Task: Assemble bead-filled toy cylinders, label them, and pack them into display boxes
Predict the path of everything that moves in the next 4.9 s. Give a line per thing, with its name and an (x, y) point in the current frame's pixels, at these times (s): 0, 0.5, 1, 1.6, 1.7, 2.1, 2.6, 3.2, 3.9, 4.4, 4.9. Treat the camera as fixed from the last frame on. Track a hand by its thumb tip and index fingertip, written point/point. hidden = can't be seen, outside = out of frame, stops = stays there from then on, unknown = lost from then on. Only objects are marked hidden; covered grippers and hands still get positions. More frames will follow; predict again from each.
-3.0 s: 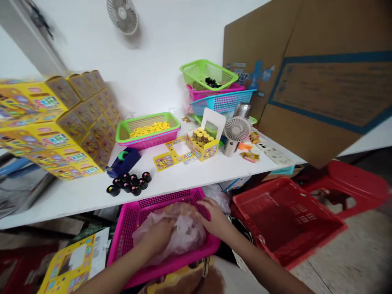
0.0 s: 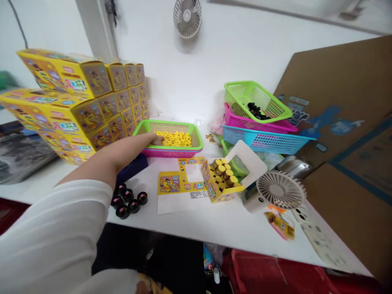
black toy cylinder: (101, 201) (101, 201) (101, 201) (101, 201) (101, 201) (101, 201) (92, 206) (127, 242) (143, 255) (146, 243) (170, 233)
handful of yellow caps: hidden hidden (155, 119) (176, 189) (162, 193) stops
yellow flip cap: hidden hidden hidden hidden hidden hidden (181, 200) (132, 240) (137, 250) (145, 245) (174, 239)

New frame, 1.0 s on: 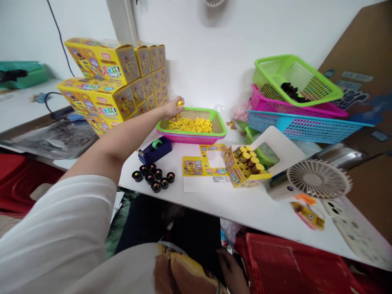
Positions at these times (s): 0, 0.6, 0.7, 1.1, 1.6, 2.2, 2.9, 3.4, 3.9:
black toy cylinder: (137, 176) (137, 176) (137, 176) (137, 176) (132, 180) (167, 209) (180, 221) (182, 212) (200, 208)
handful of yellow caps: (180, 104) (202, 171) (191, 173) stops
yellow flip cap: hidden hidden hidden hidden (207, 181) (171, 208) (176, 216) (183, 213) (205, 213)
left hand: (183, 108)/(185, 104) (203, 179)/(214, 164) (203, 174)/(214, 155) (134, 179)/(122, 166) (139, 185)/(127, 173) (170, 219)/(166, 214) (179, 206)/(176, 204) (183, 225)/(183, 215) (176, 218)/(167, 208)
right hand: (218, 256)/(213, 254) (193, 232)/(183, 234) (193, 224)/(183, 226) (197, 178)/(191, 173) (202, 180)/(202, 180) (181, 221)/(172, 212) (186, 221)/(175, 212) (187, 224)/(189, 201) (200, 211)/(199, 200)

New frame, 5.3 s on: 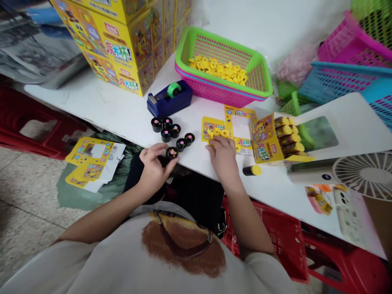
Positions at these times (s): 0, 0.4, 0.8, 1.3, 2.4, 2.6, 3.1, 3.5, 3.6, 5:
black toy cylinder: (171, 153) (193, 168) (202, 183) (197, 184) (206, 188) (205, 190) (203, 184) (216, 171) (228, 167) (237, 169)
black toy cylinder: (181, 145) (181, 145) (181, 145) (181, 145) (181, 145) (181, 145) (181, 145) (181, 145) (181, 145) (194, 184)
yellow flip cap: hidden (217, 172) (206, 183) (196, 178) (211, 191) (210, 192) (208, 185) (221, 171) (232, 166) (242, 168)
left hand: (176, 158)/(163, 152) (195, 180)/(200, 160) (201, 205)/(211, 158) (197, 171)/(212, 160) (207, 204)/(215, 173) (209, 203)/(212, 184) (205, 204)/(210, 175) (207, 184)/(200, 166) (194, 165)/(187, 155) (195, 197)/(195, 186)
right hand: (209, 144)/(206, 143) (225, 159)/(215, 164) (215, 174)/(206, 174) (192, 190)/(194, 177) (209, 197)/(213, 173) (208, 192)/(197, 183) (208, 183)/(199, 175) (218, 175)/(220, 167) (229, 171)/(230, 163) (213, 190)/(203, 188)

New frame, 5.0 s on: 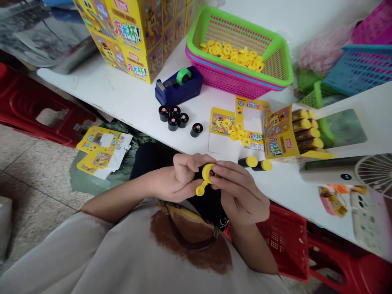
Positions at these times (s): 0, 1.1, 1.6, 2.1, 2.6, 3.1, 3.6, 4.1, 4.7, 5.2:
black toy cylinder: (202, 172) (216, 183) (218, 175) (236, 163) stops
black toy cylinder: (197, 129) (197, 129) (197, 129) (197, 129) (198, 130) (195, 165) (196, 180) (200, 186) (196, 187) (197, 187)
yellow flip cap: (208, 173) (216, 177) (218, 172) (239, 162) stops
yellow flip cap: hidden hidden hidden (240, 128) (242, 132) (206, 161) (193, 175) (200, 181) (194, 174) (196, 175)
left hand: (202, 187)/(202, 176) (215, 180)/(207, 163) (217, 182)/(215, 172) (236, 171)/(238, 164) (199, 138)/(200, 120) (210, 177)/(198, 148) (199, 161)/(193, 157) (210, 169)/(208, 161) (205, 164)/(205, 177) (206, 163)/(206, 179)
right hand: (221, 182)/(212, 178) (209, 188)/(225, 177) (214, 175)/(211, 162) (235, 130)/(238, 123) (242, 136)/(235, 131) (222, 176)/(215, 167) (198, 191)/(196, 180) (213, 187)/(204, 181) (205, 189)/(206, 172) (202, 194)/(206, 172)

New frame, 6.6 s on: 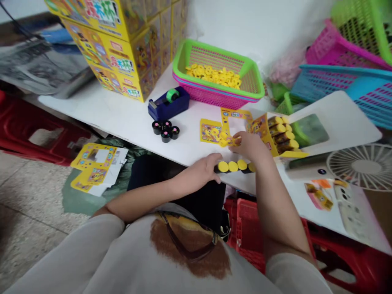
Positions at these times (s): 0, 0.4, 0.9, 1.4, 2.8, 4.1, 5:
black toy cylinder: (166, 136) (166, 136) (182, 169) (194, 184) (206, 196) (209, 165) (209, 165)
black toy cylinder: (175, 132) (175, 132) (175, 132) (175, 132) (175, 132) (186, 147) (187, 188)
yellow flip cap: (235, 140) (230, 144) (205, 174) (200, 186) (209, 196) (213, 163) (213, 163)
yellow flip cap: hidden hidden hidden hidden hidden (230, 148) (190, 186)
left hand: (219, 178)/(220, 160) (169, 138)/(152, 130) (190, 175)/(182, 166) (195, 195)/(202, 183) (209, 216)/(196, 195) (185, 151)/(187, 143) (185, 175)/(189, 161)
right hand: (231, 148)/(232, 137) (230, 149)/(228, 145) (212, 181)/(208, 178) (208, 201)/(206, 195) (206, 198)/(202, 181) (234, 146)/(227, 143) (185, 204)/(187, 188)

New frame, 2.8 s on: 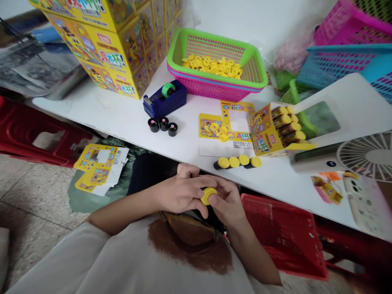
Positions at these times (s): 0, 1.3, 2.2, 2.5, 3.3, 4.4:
black toy cylinder: (206, 195) (209, 163) stops
black toy cylinder: (173, 129) (185, 145) (182, 189) (183, 193) (189, 188) (192, 191)
yellow flip cap: (209, 196) (214, 161) stops
yellow flip cap: hidden (231, 144) (188, 186) (188, 184) (191, 177) (194, 183)
left hand: (211, 216)/(196, 194) (185, 149)/(186, 140) (182, 175)/(187, 160) (184, 164)/(193, 157) (194, 155)/(201, 159) (197, 170)/(201, 161)
right hand: (206, 198)/(202, 180) (235, 142)/(227, 139) (184, 204)/(185, 188) (200, 191)/(188, 183) (186, 195)/(189, 176) (200, 192)/(190, 181)

